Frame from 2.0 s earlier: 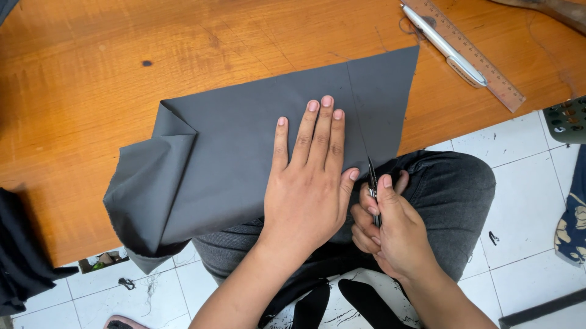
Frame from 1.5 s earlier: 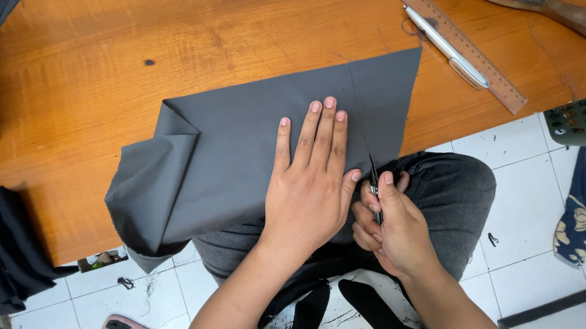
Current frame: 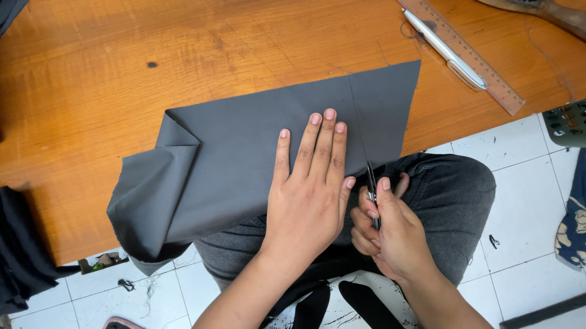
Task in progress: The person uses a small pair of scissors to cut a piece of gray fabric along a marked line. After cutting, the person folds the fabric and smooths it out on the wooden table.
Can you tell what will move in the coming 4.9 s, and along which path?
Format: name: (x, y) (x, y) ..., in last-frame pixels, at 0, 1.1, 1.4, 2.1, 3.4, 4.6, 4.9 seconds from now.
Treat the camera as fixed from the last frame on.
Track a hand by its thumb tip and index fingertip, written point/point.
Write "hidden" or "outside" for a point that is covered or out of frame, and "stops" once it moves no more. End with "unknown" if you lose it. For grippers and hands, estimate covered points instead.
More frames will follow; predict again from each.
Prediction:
gray fabric piece: (259, 159) (258, 162) (258, 162) (259, 163) (260, 170) (260, 175) (260, 176)
left hand: (351, 177)/(342, 124) (354, 183)/(342, 129) (354, 182)/(341, 128) (353, 183)/(342, 130) (351, 192)/(344, 141) (349, 200)/(350, 151) (349, 200)/(356, 154)

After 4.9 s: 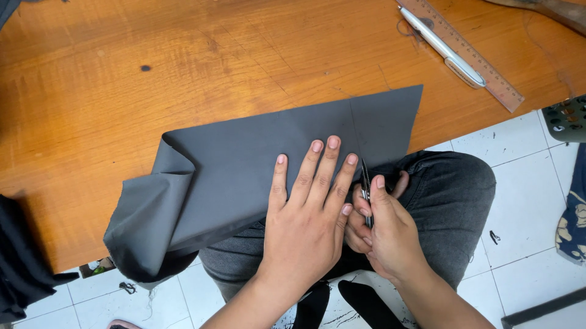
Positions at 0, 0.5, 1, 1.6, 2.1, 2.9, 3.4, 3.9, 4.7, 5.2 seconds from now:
gray fabric piece: (256, 178) (257, 179) (258, 184) (258, 183) (258, 186) (259, 187) (259, 189) stops
left hand: (348, 202)/(354, 155) (347, 203)/(353, 156) (347, 209)/(351, 161) (345, 208)/(352, 162) (343, 211)/(352, 165) (340, 214)/(352, 171) (337, 217)/(351, 173) (338, 221)/(350, 177) (337, 224)/(347, 180) (339, 227)/(345, 181)

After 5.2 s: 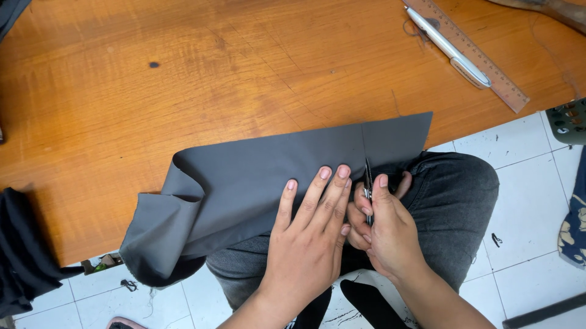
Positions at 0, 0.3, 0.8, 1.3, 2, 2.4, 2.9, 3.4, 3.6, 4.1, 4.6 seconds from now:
left hand: (343, 224)/(349, 179) (342, 225)/(348, 180) (342, 226)/(347, 180) (341, 229)/(349, 184) (341, 231)/(349, 187) (342, 234)/(347, 189) (343, 235)/(345, 189) (343, 238)/(345, 192) (347, 236)/(348, 192) (349, 219)/(348, 175) (345, 222)/(349, 178)

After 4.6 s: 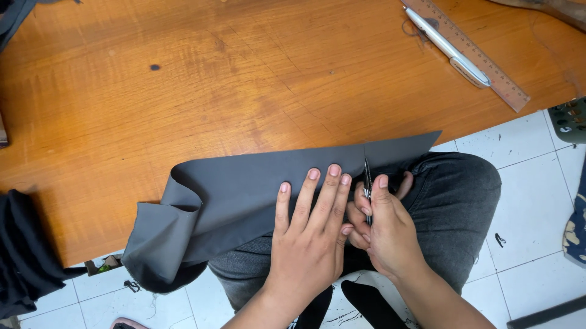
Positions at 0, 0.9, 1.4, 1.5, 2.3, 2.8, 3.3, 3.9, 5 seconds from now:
gray fabric piece: (261, 199) (260, 200) (259, 200) (258, 201) (258, 202) (256, 202) (237, 129) (247, 125) (197, 175)
small thread snips scissors: (368, 190) (368, 190) (366, 184) (365, 183) (366, 184) (370, 177) (420, 190) (375, 178) (359, 221)
left hand: (344, 222)/(348, 178) (343, 223)/(348, 181) (341, 223)/(348, 182) (340, 223)/(346, 182) (341, 224)/(345, 182) (342, 225)/(343, 182) (311, 97)/(300, 41) (283, 132)/(253, 77) (129, 189)/(82, 153)
right hand: (384, 175)/(365, 214) (384, 174)/(365, 215) (383, 169)/(364, 210) (383, 169)/(364, 210) (384, 169)/(364, 209) (388, 161)/(369, 203) (440, 183)/(408, 202) (368, 177)/(382, 194) (352, 221)/(354, 221)

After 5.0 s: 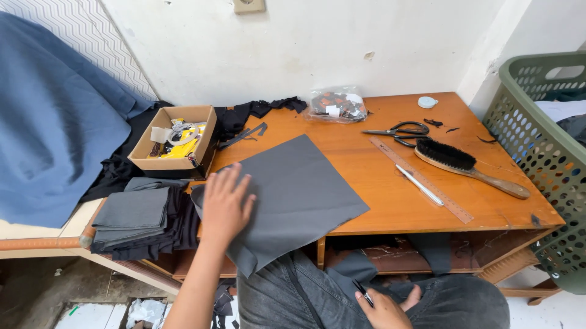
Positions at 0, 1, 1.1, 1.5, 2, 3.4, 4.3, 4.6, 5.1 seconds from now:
gray fabric piece: (279, 201) (324, 206) (320, 208) (313, 210) (295, 208) (316, 200) (326, 205) (312, 197) (272, 185)
small thread snips scissors: (363, 293) (384, 302) (384, 276) (383, 176) (382, 165) stops
left hand: (253, 196)/(248, 177) (299, 218)/(288, 194) (298, 224)/(284, 199) (296, 233)/(280, 206) (278, 205)/(265, 182) (254, 201)/(262, 187) (273, 202)/(257, 182) (283, 204)/(274, 178) (291, 183)/(280, 158)
right hand: (358, 289)/(361, 301) (375, 293)/(368, 291) (395, 273)/(391, 285) (378, 183)/(390, 172) (314, 190)/(304, 168) (336, 194)/(326, 170) (339, 184)/(339, 167) (351, 193)/(353, 173) (355, 221)/(352, 200)

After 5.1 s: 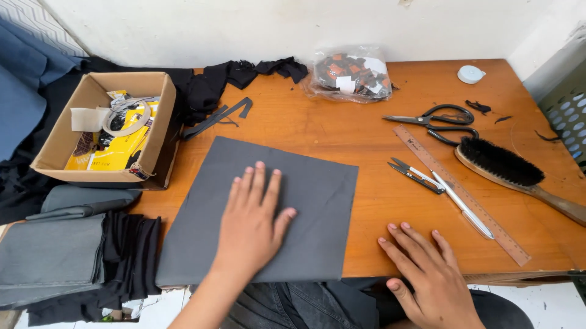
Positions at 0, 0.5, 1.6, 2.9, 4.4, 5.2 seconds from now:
gray fabric piece: (266, 215) (287, 225) (281, 188) (273, 191) (275, 187) (274, 200)
left hand: (293, 210)/(277, 171) (341, 269)/(354, 219) (291, 194)/(300, 163) (344, 262)/(342, 217) (367, 261)/(365, 209) (362, 230)/(366, 194)
right hand: (388, 279)/(381, 239) (428, 267)/(426, 226) outside/(367, 289) (414, 284)/(395, 252) (396, 273)/(380, 236) (378, 275)/(374, 230)

